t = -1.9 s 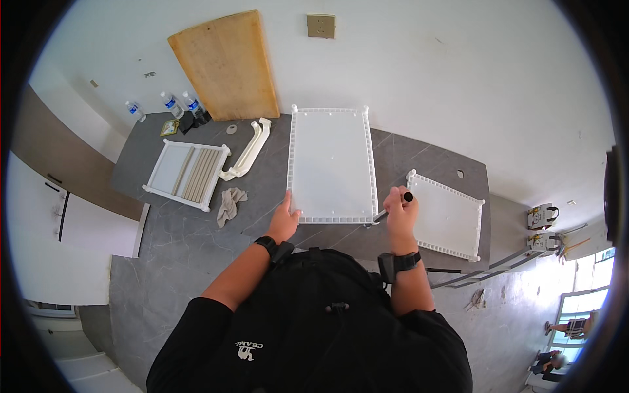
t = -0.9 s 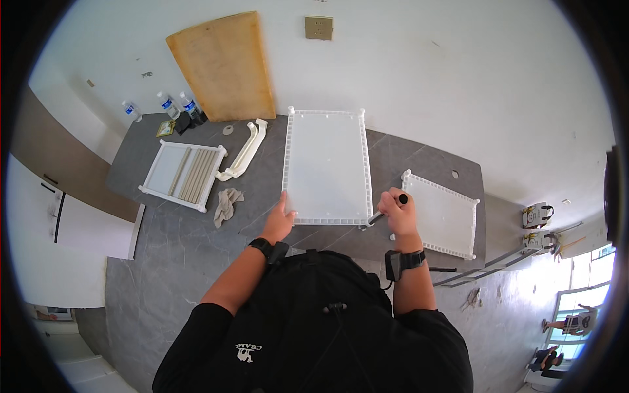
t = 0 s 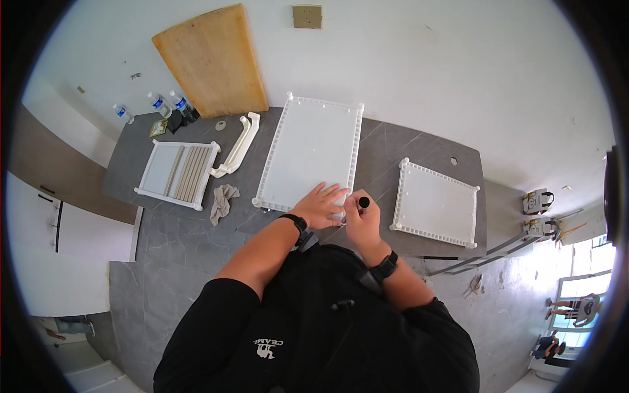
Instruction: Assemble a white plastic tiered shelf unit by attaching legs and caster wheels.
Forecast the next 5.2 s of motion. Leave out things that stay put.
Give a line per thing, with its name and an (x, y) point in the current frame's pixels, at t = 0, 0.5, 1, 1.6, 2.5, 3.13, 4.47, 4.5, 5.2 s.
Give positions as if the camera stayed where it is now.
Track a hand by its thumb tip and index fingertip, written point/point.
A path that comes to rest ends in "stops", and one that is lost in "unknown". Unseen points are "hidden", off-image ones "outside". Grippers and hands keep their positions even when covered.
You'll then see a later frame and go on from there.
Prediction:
large white plastic shelf tray: (313, 155) (310, 155) (310, 154) (309, 152) (307, 155) (293, 153) (313, 157) stops
long metal tube leg: (357, 209) (356, 206) (357, 207) (360, 201) (360, 202) (361, 166) (166, 174) (166, 173) (182, 171)
left hand: (340, 220)/(346, 207) (339, 220)/(344, 206) (340, 218)/(346, 205) (340, 217)/(344, 201) (342, 217)/(347, 202) (335, 217)/(344, 196) (166, 196)/(166, 194) (166, 195)/(166, 193) (177, 193)/(176, 191)
right hand: (347, 195)/(347, 203) (342, 208)/(341, 212) (350, 196)/(347, 197) (350, 197)/(350, 194) (353, 191)/(354, 193) (385, 151)/(389, 165) (285, 199)/(296, 180) stops

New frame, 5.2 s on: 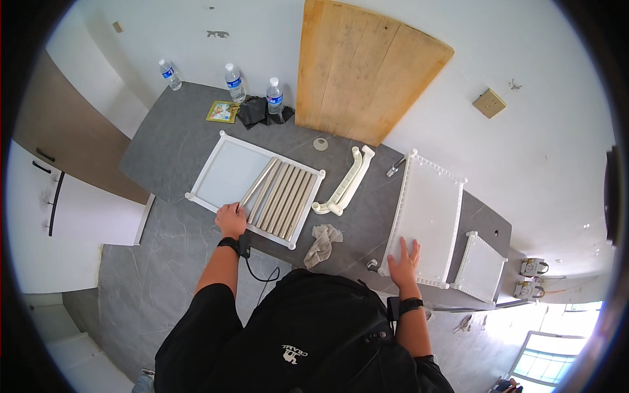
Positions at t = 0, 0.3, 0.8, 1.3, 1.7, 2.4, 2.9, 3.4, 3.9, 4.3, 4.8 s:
large white plastic shelf tray: (427, 221) (427, 221) (427, 222) (426, 225) (422, 221) (440, 226) (441, 228) (443, 231) (462, 246) (461, 244) (458, 242)
long metal tube leg: (258, 183) (261, 186) (260, 186) (275, 198) stops
caster wheel on short metal leg: (374, 265) (374, 265) (374, 265) hidden hidden hidden hidden (440, 291) (432, 290) (429, 287) (426, 286)
left hand: (242, 207)/(238, 201) (247, 210)/(243, 204) (243, 207)/(239, 202) (304, 235)/(305, 224) (371, 271)/(370, 256) (424, 274)/(419, 263) (446, 284)/(438, 277) (445, 295)/(441, 286) (437, 296)/(431, 286) (435, 293)/(431, 283) (432, 291)/(427, 282)

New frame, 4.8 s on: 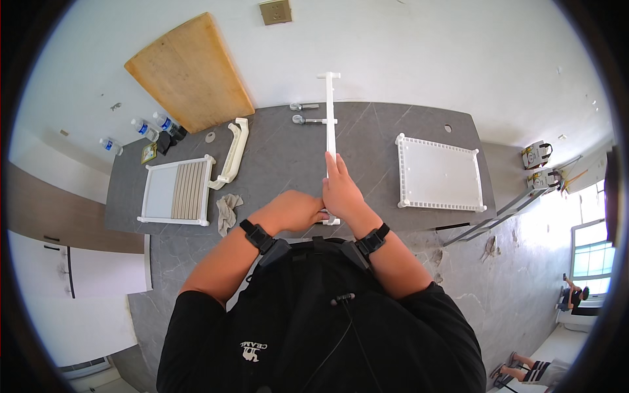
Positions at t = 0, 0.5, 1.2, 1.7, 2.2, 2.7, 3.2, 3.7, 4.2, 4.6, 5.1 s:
caster wheel on short metal leg: (300, 208) (301, 212) (298, 211) (302, 211) (292, 207) (296, 213) (293, 211) (293, 211) (287, 209) (289, 210) (251, 218)
left hand: (325, 214)/(319, 207) (328, 207)/(316, 214) (322, 219)/(315, 206) (326, 211)/(313, 219) (319, 218)/(315, 204) (320, 210)/(309, 223) (321, 220)/(314, 210) (320, 207)/(313, 221) (316, 220)/(314, 205) (312, 220)/(303, 213) (267, 218)/(267, 217)

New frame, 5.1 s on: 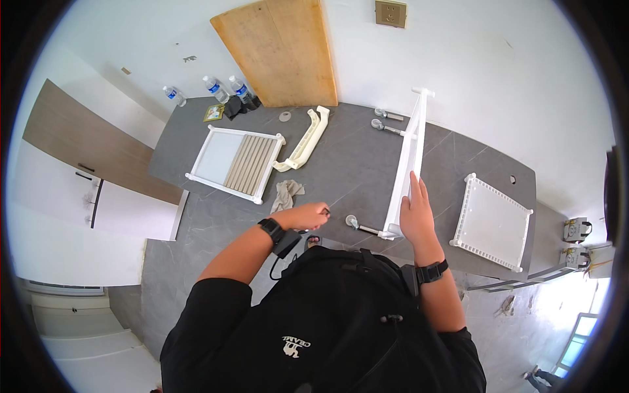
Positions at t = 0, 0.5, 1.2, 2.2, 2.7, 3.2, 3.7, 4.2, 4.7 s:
large white plastic shelf tray: (410, 166) (405, 169) (403, 168) (410, 169) (408, 169) (398, 180) (380, 184) (387, 165) (404, 166)
caster wheel on short metal leg: (314, 214) (284, 193) (289, 198) (231, 167) stops
caster wheel on short metal leg: (360, 225) (360, 225) (360, 225) (360, 225) (360, 225) (360, 225) (330, 181) (401, 228) (409, 237)
left hand: (327, 217)/(326, 215) (283, 178)/(284, 173) (293, 202)/(291, 196) (227, 177)/(224, 176) (242, 172)/(242, 171) (311, 221)/(319, 206) (330, 215)/(328, 206) (366, 222)/(371, 211) (378, 226)/(385, 217)
right hand: (408, 197)/(414, 171) (413, 194)/(421, 178) (307, 209)/(309, 209) (418, 206)/(432, 196) (419, 204)/(437, 178) (421, 217)/(437, 198) (412, 224)/(412, 211) (418, 216)/(412, 209) (390, 235)/(393, 223)

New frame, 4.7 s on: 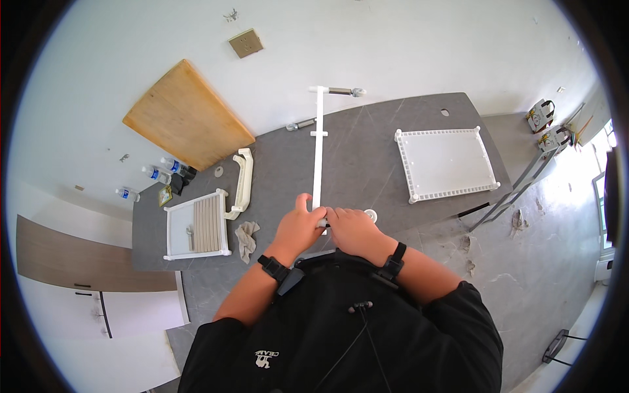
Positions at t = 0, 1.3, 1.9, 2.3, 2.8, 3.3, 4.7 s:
caster wheel on short metal leg: (354, 219) (339, 221) (335, 222) (332, 222) (333, 227) (329, 234) (334, 222)
left hand: (321, 224)/(322, 213) (308, 221)/(308, 213) (310, 222)/(305, 216) (307, 225)/(302, 216) (308, 224)/(306, 217) (303, 225)/(300, 218) (308, 225)/(306, 217)
right hand: (335, 227)/(333, 215) (323, 224)/(328, 221) (308, 224)/(323, 230) (308, 226)/(317, 224) (312, 229)/(318, 225) (304, 225)/(315, 238) (326, 220)/(324, 216)

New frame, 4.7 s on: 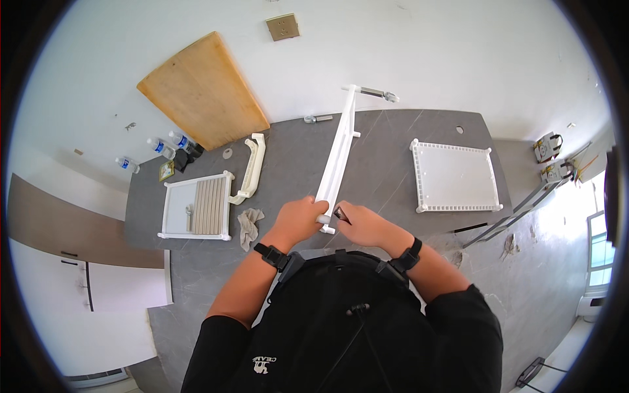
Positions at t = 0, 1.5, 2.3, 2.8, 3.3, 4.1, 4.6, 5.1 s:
large white plastic shelf tray: (339, 157) (343, 149) (340, 166) (330, 166) (326, 167) (331, 155) (334, 159) (330, 179)
caster wheel on short metal leg: (349, 221) (325, 199) (251, 190) (185, 220) (193, 221) (183, 216) stops
caster wheel on short metal leg: (379, 94) (379, 94) (379, 94) (379, 94) (379, 94) (379, 94) (379, 94) (392, 200)
left hand: (320, 220)/(321, 212) (329, 221)/(330, 211) (260, 199)/(269, 209) (188, 222)/(192, 227) (195, 227)/(194, 225) (268, 197)/(272, 183) (300, 199)/(302, 174) (262, 211)/(278, 197)
right hand: (342, 218)/(339, 214) (333, 184)/(324, 181) (339, 173)/(337, 151) (335, 173)/(335, 154) (333, 172)/(335, 154) (320, 173)/(322, 154) (363, 168)/(370, 150) (389, 182)/(390, 179)

